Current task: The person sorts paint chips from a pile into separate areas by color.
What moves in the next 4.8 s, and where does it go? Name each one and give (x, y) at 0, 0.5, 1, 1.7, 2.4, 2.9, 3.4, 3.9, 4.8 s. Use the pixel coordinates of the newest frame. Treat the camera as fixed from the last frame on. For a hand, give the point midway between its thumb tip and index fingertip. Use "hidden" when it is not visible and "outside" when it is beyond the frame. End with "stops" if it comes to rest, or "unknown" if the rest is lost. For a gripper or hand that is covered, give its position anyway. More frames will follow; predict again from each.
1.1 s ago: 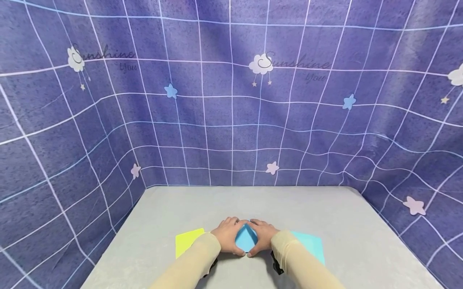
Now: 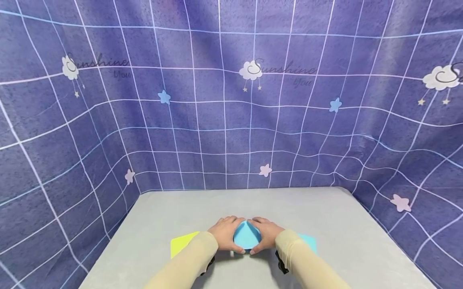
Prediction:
blue paint chip: (247, 236) (264, 241) (282, 243) (299, 243) (291, 245) stops
blue paint chip: hidden hidden (243, 234) (243, 234) (243, 234) (243, 234) (233, 236) stops
left hand: (241, 235) (256, 238) (268, 239) (279, 245) (251, 236) (231, 236) (232, 237) (231, 236) (231, 241)
right hand: (244, 235) (261, 238) (276, 241) (291, 247) (267, 239) (238, 237) (235, 239) (233, 238) (230, 238)

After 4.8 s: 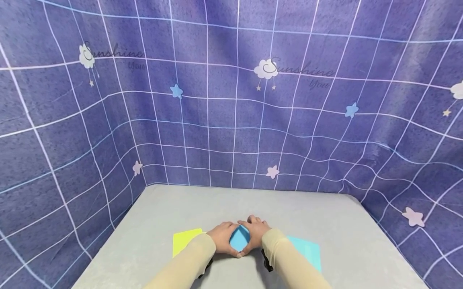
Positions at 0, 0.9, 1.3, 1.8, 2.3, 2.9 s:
blue paint chip: (240, 238) (264, 242) (280, 245) (289, 249) stops
left hand: (235, 241) (259, 241) (273, 244) (282, 248) (283, 251) (284, 252)
right hand: (234, 238) (262, 239) (277, 243) (286, 247) (290, 250) (291, 253)

